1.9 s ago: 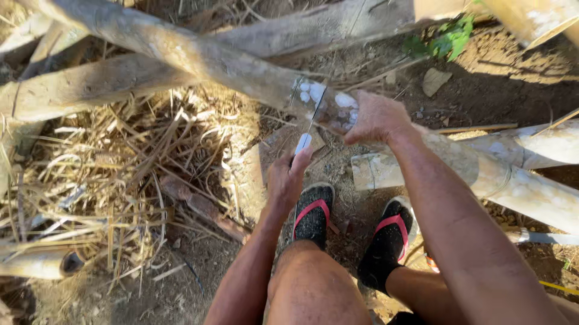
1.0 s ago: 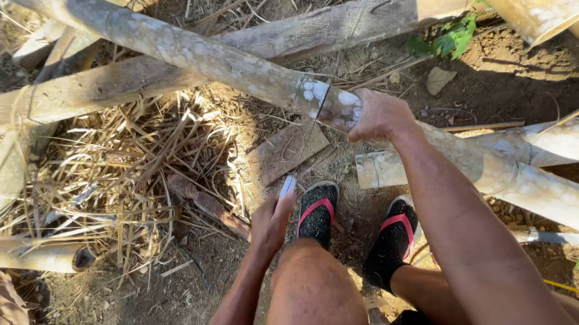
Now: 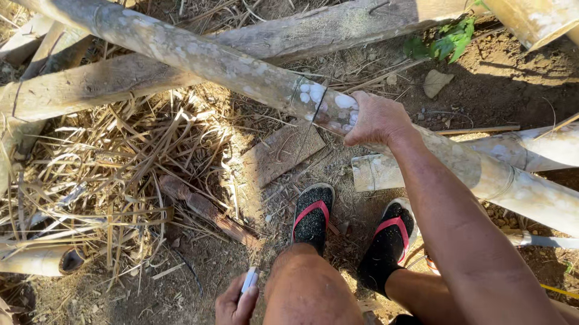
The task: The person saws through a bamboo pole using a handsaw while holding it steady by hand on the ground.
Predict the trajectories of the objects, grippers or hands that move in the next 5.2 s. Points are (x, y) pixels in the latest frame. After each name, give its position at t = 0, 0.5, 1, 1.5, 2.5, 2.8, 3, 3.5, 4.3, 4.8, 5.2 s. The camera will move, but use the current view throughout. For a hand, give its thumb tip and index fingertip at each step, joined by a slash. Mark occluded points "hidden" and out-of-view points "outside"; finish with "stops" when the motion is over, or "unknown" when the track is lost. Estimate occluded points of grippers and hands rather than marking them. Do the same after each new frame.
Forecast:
handsaw with black and white handle: (251, 277) (303, 146) (308, 136) (308, 136) (308, 136) (308, 136) (304, 136) (236, 89) (230, 88) (229, 88) (236, 94)
long bamboo pole with white spots: (291, 93) (293, 100) (291, 91) (310, 81) (296, 88) (291, 90) (291, 86) (225, 45) (231, 37) (239, 42) (247, 52)
left hand: (256, 276)/(256, 262) (302, 158)/(301, 157) (230, 266)/(227, 251) (217, 251)/(214, 243) (252, 154)/(250, 145) (282, 174)/(287, 159) (299, 184)/(301, 176) (248, 122)/(247, 124) (230, 102)/(239, 115) (229, 103)/(234, 126) (235, 112)/(240, 129)
right hand: (351, 144)/(355, 103) (349, 148)/(356, 103) (349, 145)/(358, 105) (365, 154)/(384, 101) (352, 135)/(358, 97) (349, 136)/(361, 100) (347, 139)/(352, 95) (289, 92)/(294, 59) (300, 88)/(307, 42) (308, 100)/(312, 48) (306, 114)/(313, 66)

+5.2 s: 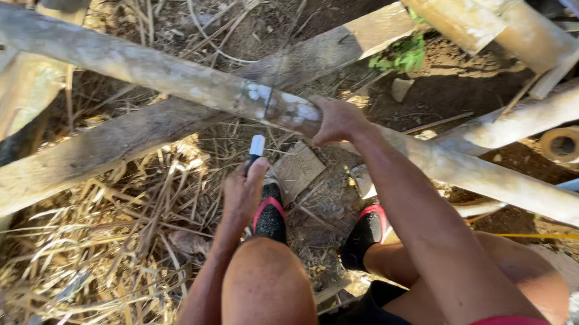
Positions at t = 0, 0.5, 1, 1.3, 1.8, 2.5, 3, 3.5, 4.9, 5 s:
handsaw with black and white handle: (258, 144) (262, 144) (278, 143) (276, 149) (262, 180) (277, 135) (252, 250) (248, 249) (260, 182) (244, 241)
long bamboo pole with white spots: (249, 99) (245, 99) (259, 97) (261, 97) (255, 95) (262, 95) (258, 97) (256, 97) (257, 92) (257, 90)
left hand: (261, 161)/(263, 174) (267, 162)/(266, 174) (282, 158)/(277, 160) (281, 160)/(276, 161) (263, 197)/(262, 194) (280, 152)/(279, 159) (255, 257)/(249, 245) (250, 262)/(248, 255) (262, 199)/(262, 207) (249, 249)/(250, 245)
right hand: (317, 146)/(312, 101) (320, 142)/(315, 95) (321, 135)/(326, 98) (319, 135)/(324, 94) (311, 132)/(321, 98) (318, 130)/(326, 96) (315, 133)/(322, 97) stops

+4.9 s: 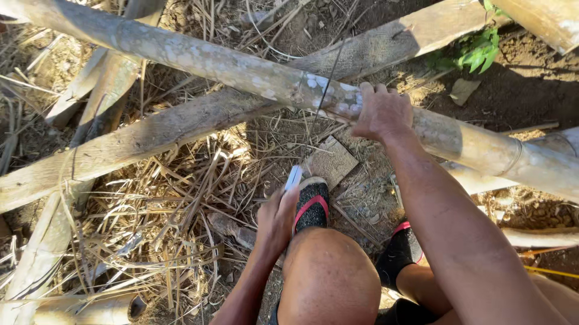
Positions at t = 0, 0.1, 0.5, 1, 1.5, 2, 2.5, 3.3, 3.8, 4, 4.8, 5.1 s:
handsaw with black and white handle: (294, 177) (273, 232) (300, 158) (258, 265) (292, 185) (297, 170) (312, 123) (311, 132) (251, 284) (297, 168) (299, 163) (267, 235)
left hand: (290, 195)/(291, 202) (273, 241)/(276, 237) (300, 178)/(300, 185) (258, 267)/(258, 255) (288, 202)/(287, 208) (298, 187)/(294, 186) (313, 130)/(313, 139) (314, 138)/(311, 156) (260, 272)/(257, 269) (299, 175)/(296, 190) (301, 166)/(299, 179) (270, 233)/(269, 243)

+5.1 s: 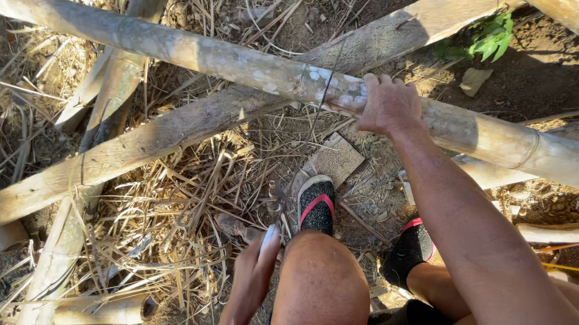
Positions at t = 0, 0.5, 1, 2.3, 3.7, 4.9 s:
handsaw with black and white handle: (271, 237) (310, 144) (267, 253) (288, 205) (255, 285) (309, 137)
left hand: (274, 236)/(274, 244) (315, 148)/(312, 163) (272, 251)/(271, 249) (289, 206)/(289, 220) (264, 279)/(265, 272) (314, 139)/(312, 156)

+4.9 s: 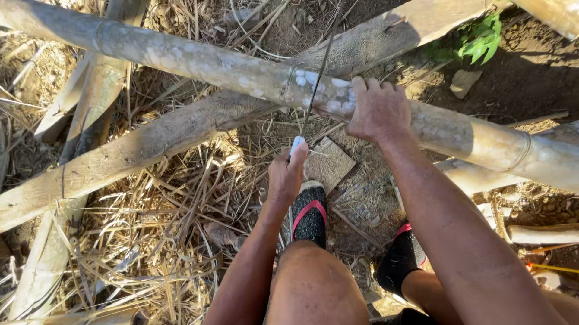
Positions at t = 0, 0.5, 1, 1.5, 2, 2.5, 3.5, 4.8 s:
handsaw with black and white handle: (298, 145) (290, 163) (286, 186) (263, 269) (297, 140) (284, 197) (295, 143) (253, 274)
long bamboo pole with white spots: (289, 86) (288, 82) (283, 82) (283, 82) (288, 80) (287, 82) (286, 78) (289, 70)
left hand: (302, 147)/(302, 164) (292, 172)/(292, 183) (287, 194)/(287, 196) (274, 257)/(274, 239) (296, 152)/(298, 168) (284, 206)/(284, 205) (297, 151)/(299, 165) (259, 269)/(260, 263)

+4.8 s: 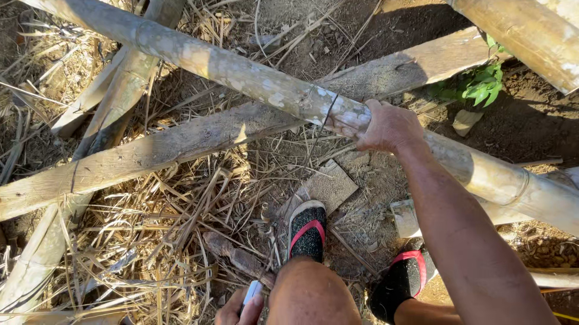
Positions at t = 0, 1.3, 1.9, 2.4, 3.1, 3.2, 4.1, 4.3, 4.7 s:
handsaw with black and white handle: (252, 292) (305, 161) (296, 165) (289, 187) (298, 174) (302, 160) (280, 212) (236, 302) (309, 147)
long bamboo pole with white spots: (308, 101) (302, 107) (292, 107) (295, 107) (301, 102) (302, 101) (302, 101) (299, 101) (305, 95)
left hand: (260, 288)/(260, 281) (309, 168)/(302, 180) (297, 170)/(300, 190) (288, 199)/(287, 210) (300, 179)/(298, 195) (301, 172)/(297, 186) (278, 222)/(277, 231) (246, 295)/(241, 286) (309, 160)/(304, 175)
right hand: (360, 152)/(368, 116) (357, 146)/(368, 118) (351, 137)/(363, 109) (350, 159)/(358, 120) (357, 156)/(358, 114) (357, 153)/(360, 113) (359, 150)/(361, 110) (357, 151)/(359, 109) (358, 150)/(363, 105)

